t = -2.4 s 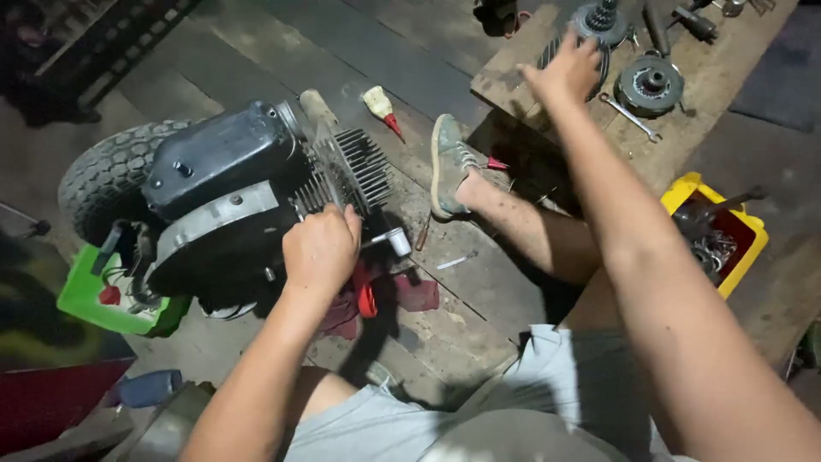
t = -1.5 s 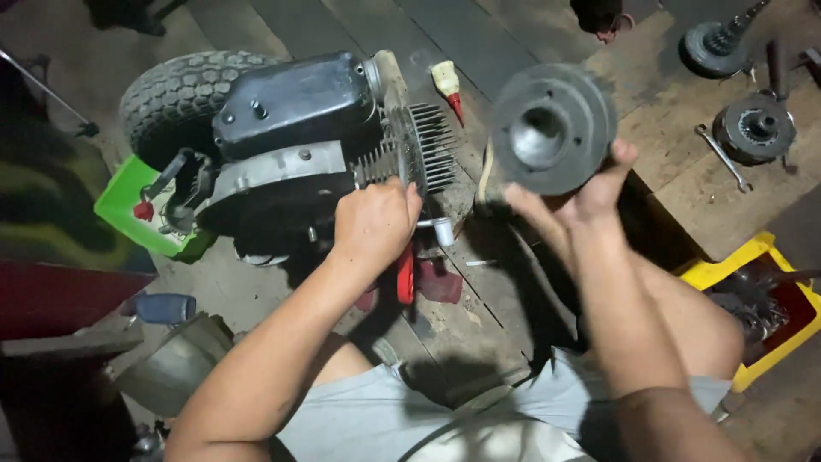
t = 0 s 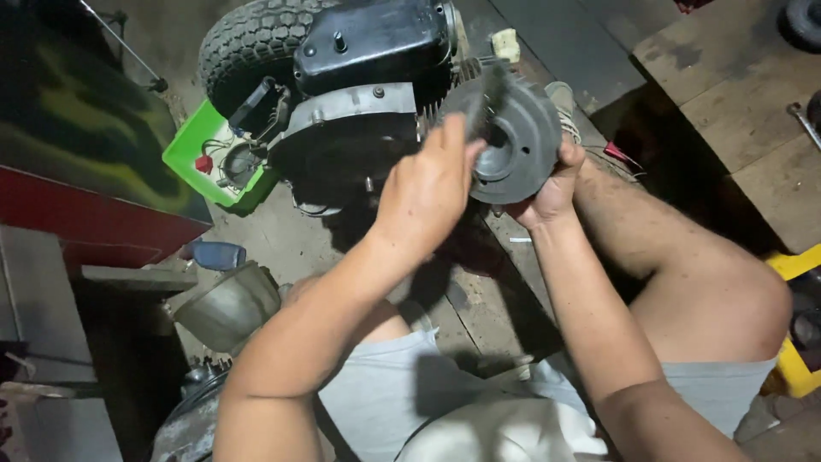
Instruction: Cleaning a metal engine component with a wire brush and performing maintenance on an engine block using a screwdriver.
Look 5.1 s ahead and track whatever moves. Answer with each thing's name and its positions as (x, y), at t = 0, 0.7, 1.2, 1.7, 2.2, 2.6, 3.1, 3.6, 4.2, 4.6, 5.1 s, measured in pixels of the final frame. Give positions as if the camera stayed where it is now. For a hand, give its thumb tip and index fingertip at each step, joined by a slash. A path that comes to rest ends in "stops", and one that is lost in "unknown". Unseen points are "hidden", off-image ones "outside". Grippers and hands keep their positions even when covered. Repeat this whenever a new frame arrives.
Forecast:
wire brush with red handle: (470, 128) (489, 181) (468, 195) (481, 238) (480, 209) (481, 194) (473, 146) (695, 156) (782, 201) (729, 170) (696, 153)
round finned metal cylinder head: (500, 139) (519, 139) (517, 147) (514, 151) (515, 149) (510, 151) (513, 145) (681, 152) outside (800, 158) (753, 144)
left hand: (478, 147)/(456, 132) (487, 196)/(468, 190) (463, 213)/(447, 211) (489, 240)/(472, 235) (477, 219)/(460, 221) (480, 204)/(466, 201) (479, 156)/(460, 142) (733, 150)/(706, 131) outside/(789, 173) (770, 145)/(761, 133) (726, 137)/(722, 115)
right hand: (562, 145)/(515, 114) (588, 137)/(533, 111) (593, 135)/(539, 112) (589, 133)/(536, 111) (581, 134)/(530, 114) (578, 132)/(527, 114) (576, 129)/(527, 111) outside/(778, 143) outside (815, 169)/outside (744, 165)/outside

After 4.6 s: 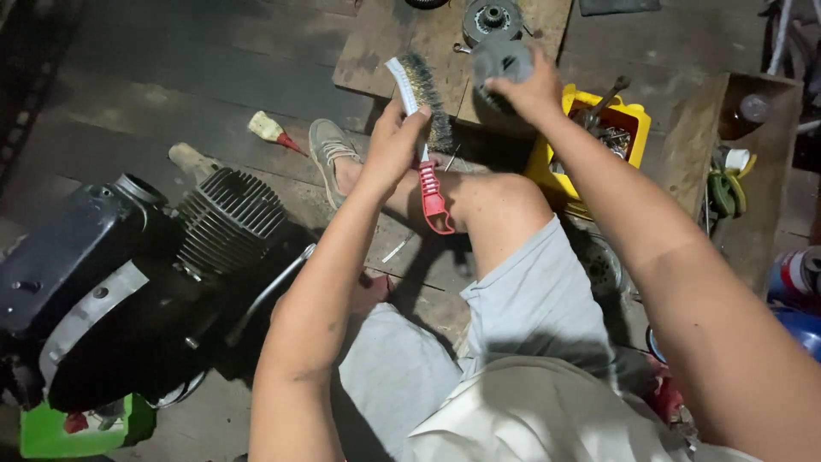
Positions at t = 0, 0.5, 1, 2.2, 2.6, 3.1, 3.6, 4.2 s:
wire brush with red handle: (425, 139) (399, 144) (319, 163) (309, 282) (297, 277) (299, 274) (283, 278) (308, 284)
round finned metal cylinder head: (503, 72) (475, 83) (493, 100) stops
left hand: (422, 113)/(421, 104) (397, 127)/(392, 111) (311, 174)/(283, 149) (137, 304)/(76, 289) (141, 306)/(80, 288) (142, 305)/(78, 285) (143, 304)/(81, 286) (145, 305)/(86, 287)
right hand: (493, 85)/(527, 43) (461, 111)/(491, 52) (353, 208)/(354, 149) (318, 304)/(307, 276) (310, 300)/(295, 273) (322, 306)/(310, 277) (308, 301)/(287, 274) (334, 307)/(311, 281)

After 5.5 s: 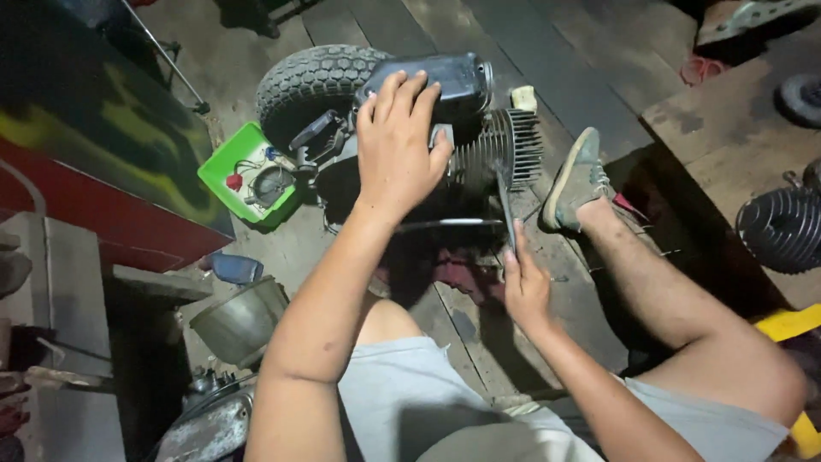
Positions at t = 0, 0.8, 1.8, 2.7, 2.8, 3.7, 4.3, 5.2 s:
wire brush with red handle: (508, 221) (504, 191) (502, 233) (511, 216) (508, 236) (536, 167) (521, 165) (518, 176)
right hand: (510, 258)/(517, 225) (498, 219)/(513, 179) (501, 255)/(507, 227) (512, 242)/(519, 212) (507, 258)/(515, 230) (539, 212)/(541, 157) (513, 207)/(533, 158) (515, 215)/(533, 169)

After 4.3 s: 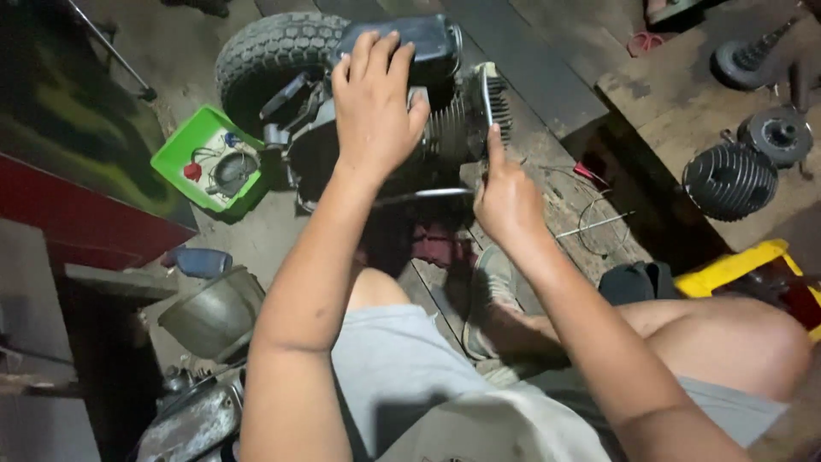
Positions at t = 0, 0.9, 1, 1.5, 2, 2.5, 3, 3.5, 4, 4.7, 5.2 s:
wire brush with red handle: (491, 135) (489, 145) (488, 153) (484, 161) (480, 154) (478, 153) (482, 159) (482, 152) stops
left hand: (417, 93)/(407, 46) (415, 102)/(406, 49) (414, 102)/(406, 48) (416, 101)/(405, 47) (412, 99)/(403, 47) (414, 106)/(408, 52) (416, 100)/(409, 48) (415, 102)/(407, 52) (416, 110)/(407, 58) (420, 107)/(410, 67) (482, 142)/(464, 170)
right hand: (485, 176)/(502, 127) (487, 185)/(503, 138) (485, 193)/(502, 148) (470, 201)/(495, 160) (475, 190)/(493, 153) (472, 193)/(482, 156) (478, 195)/(487, 155) (481, 190)/(489, 152) (477, 183)/(485, 144) (480, 185)/(488, 143) (476, 192)/(481, 151)

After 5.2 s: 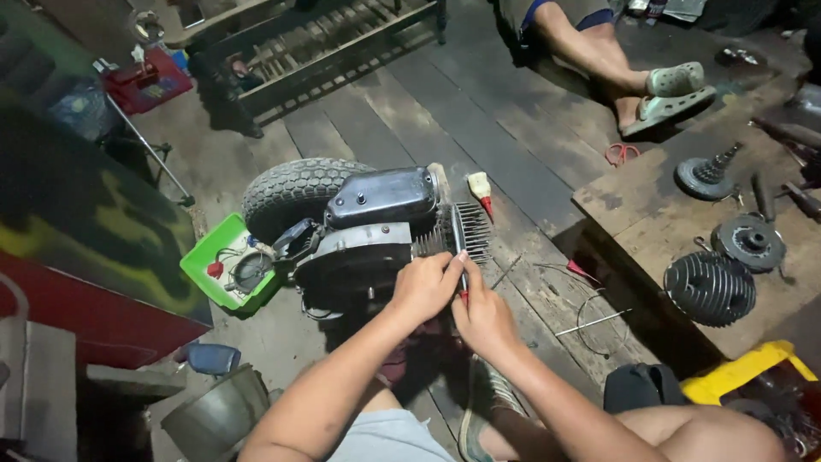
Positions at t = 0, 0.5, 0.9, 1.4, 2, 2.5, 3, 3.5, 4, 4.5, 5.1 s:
wire brush with red handle: (460, 261) (466, 280) (468, 278) (461, 269) (465, 267) (468, 260) (474, 264) (472, 214) (448, 195) (465, 206) (459, 225)
left hand: (461, 259)/(447, 280) (464, 336)/(458, 299) (467, 342)/(457, 290) (400, 193)/(368, 166) (401, 215)/(382, 183) (401, 213)/(378, 187) (420, 178)/(375, 144) (414, 181)/(381, 157) (416, 179)/(386, 160) stops
right hand: (458, 301)/(462, 263) (458, 310)/(467, 268) (462, 296)/(473, 251) (456, 284)/(464, 246) (462, 287)/(471, 254) (464, 280)/(471, 257) (473, 288)/(473, 268) (487, 233)/(482, 225) (466, 207)/(468, 202) (486, 223)/(476, 214) (470, 251)/(475, 243)

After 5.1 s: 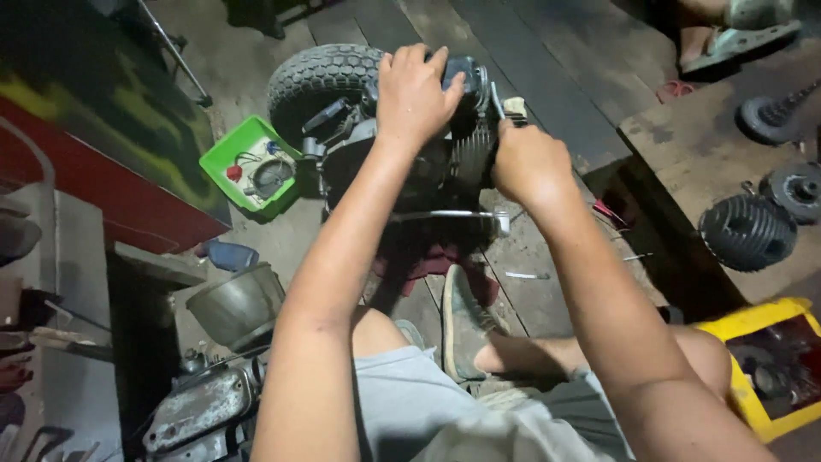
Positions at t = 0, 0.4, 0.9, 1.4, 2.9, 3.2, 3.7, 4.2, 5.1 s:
wire brush with red handle: (500, 126) (502, 109) (490, 95) (504, 96) (512, 121) (511, 142) (509, 155) (505, 165) (508, 166)
left hand: (457, 75)/(438, 50) (460, 72)/(442, 47) (461, 73)/(441, 48) (462, 72)/(443, 49) (467, 74)/(447, 50) (465, 72)/(445, 47) (467, 60)/(447, 38) stops
right hand: (509, 154)/(515, 148) (523, 138)/(523, 145) (508, 122)/(513, 121) (531, 117)/(535, 131) (515, 160)/(522, 121) (514, 179)/(520, 138) (509, 202)/(519, 152) (506, 212)/(514, 164) (510, 215)/(517, 164)

